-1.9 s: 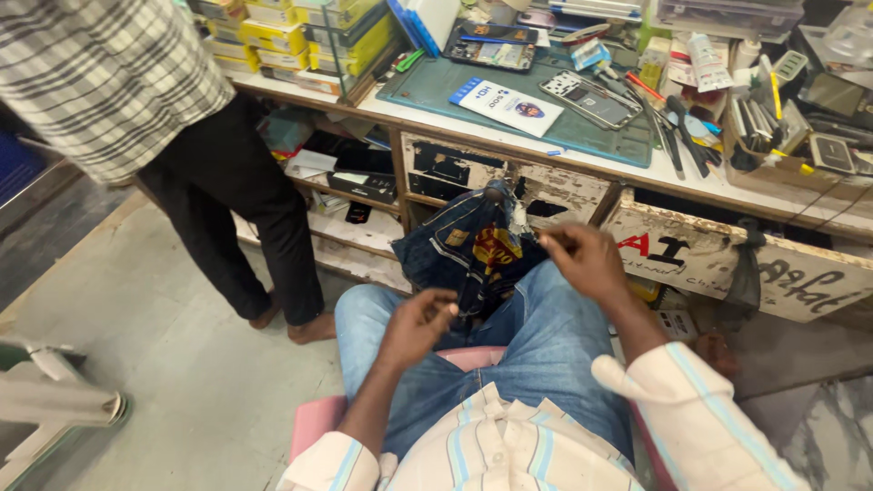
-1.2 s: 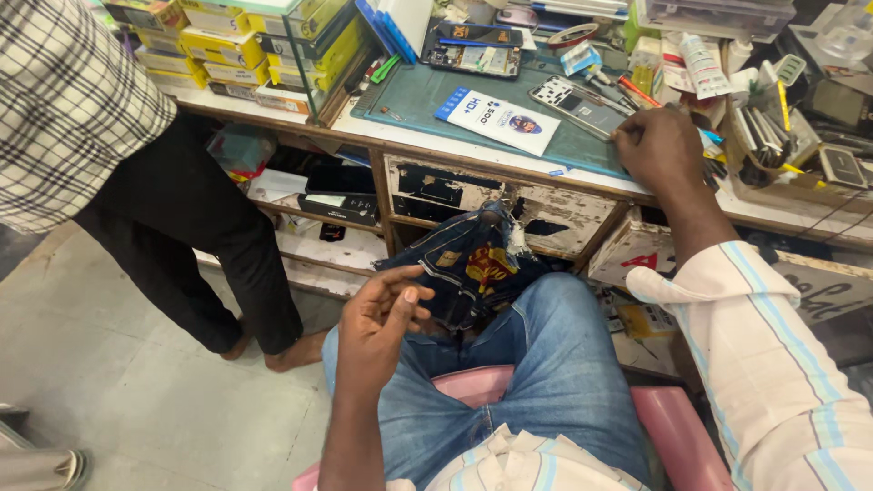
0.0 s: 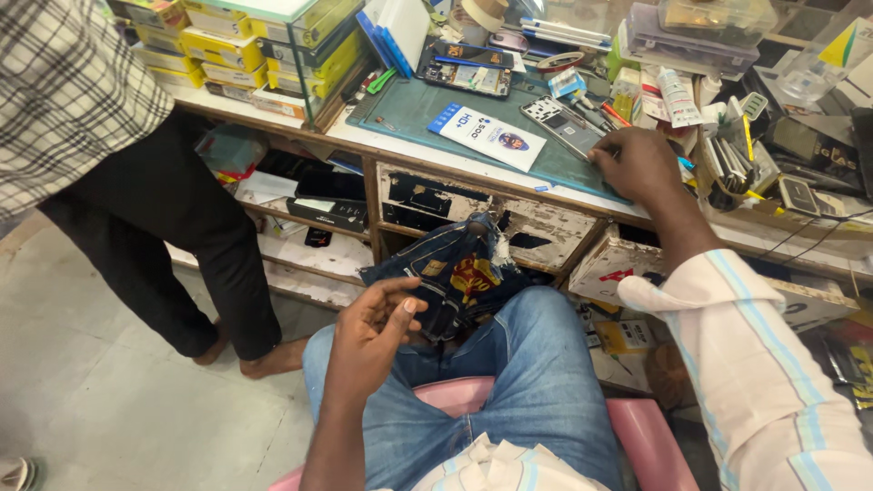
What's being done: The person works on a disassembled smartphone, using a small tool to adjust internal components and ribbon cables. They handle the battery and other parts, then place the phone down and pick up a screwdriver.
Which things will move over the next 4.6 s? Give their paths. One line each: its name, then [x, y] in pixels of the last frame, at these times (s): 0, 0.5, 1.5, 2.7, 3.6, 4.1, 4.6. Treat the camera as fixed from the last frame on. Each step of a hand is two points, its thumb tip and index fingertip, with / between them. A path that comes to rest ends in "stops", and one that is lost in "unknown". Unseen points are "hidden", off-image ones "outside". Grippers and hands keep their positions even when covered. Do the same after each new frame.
small gray-handled screwdriver: [593, 116] [593, 116] [593, 116] [595, 94] [547, 119] stops
left hand: [412, 301]/[416, 282] [422, 324]/[423, 309] [559, 162]/[548, 135] [551, 160]/[536, 140] [543, 111]/[543, 108] [541, 122]/[537, 115] [539, 120]/[534, 117]
right hand: [591, 155]/[598, 151] [582, 165]/[584, 159] [618, 135]/[615, 128] [593, 89]/[589, 101] [560, 105]/[552, 118] [560, 118]/[545, 115] [556, 104]/[554, 116]

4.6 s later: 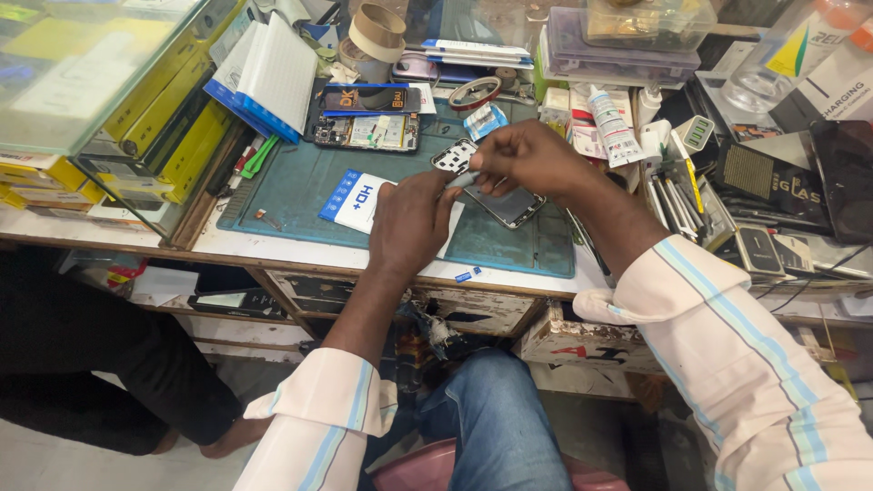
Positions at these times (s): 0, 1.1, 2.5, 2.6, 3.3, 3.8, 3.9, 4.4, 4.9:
gray smartphone back housing: [494, 188] [494, 188] [494, 188] [494, 188] [491, 177] [512, 149] [516, 148] [513, 154] [510, 159]
small gray-handled screwdriver: [465, 177] [477, 169] [552, 126] [543, 142] [525, 169] [530, 161] [529, 161] [531, 157] [528, 166]
left hand: [455, 188]/[450, 181] [487, 173]/[475, 163] [496, 228]/[429, 146] [503, 250]/[432, 146] [518, 226]/[443, 129] [533, 197]/[470, 81] [535, 196]/[478, 74] [521, 204]/[467, 83] [521, 195]/[468, 77]
right hand: [475, 159]/[477, 168] [498, 181]/[479, 158] [543, 137]/[551, 134] [536, 154]/[542, 145] [521, 186]/[529, 174] [532, 177]/[538, 167] [532, 177]/[538, 167] [534, 174]/[539, 165] [517, 181]/[532, 168]

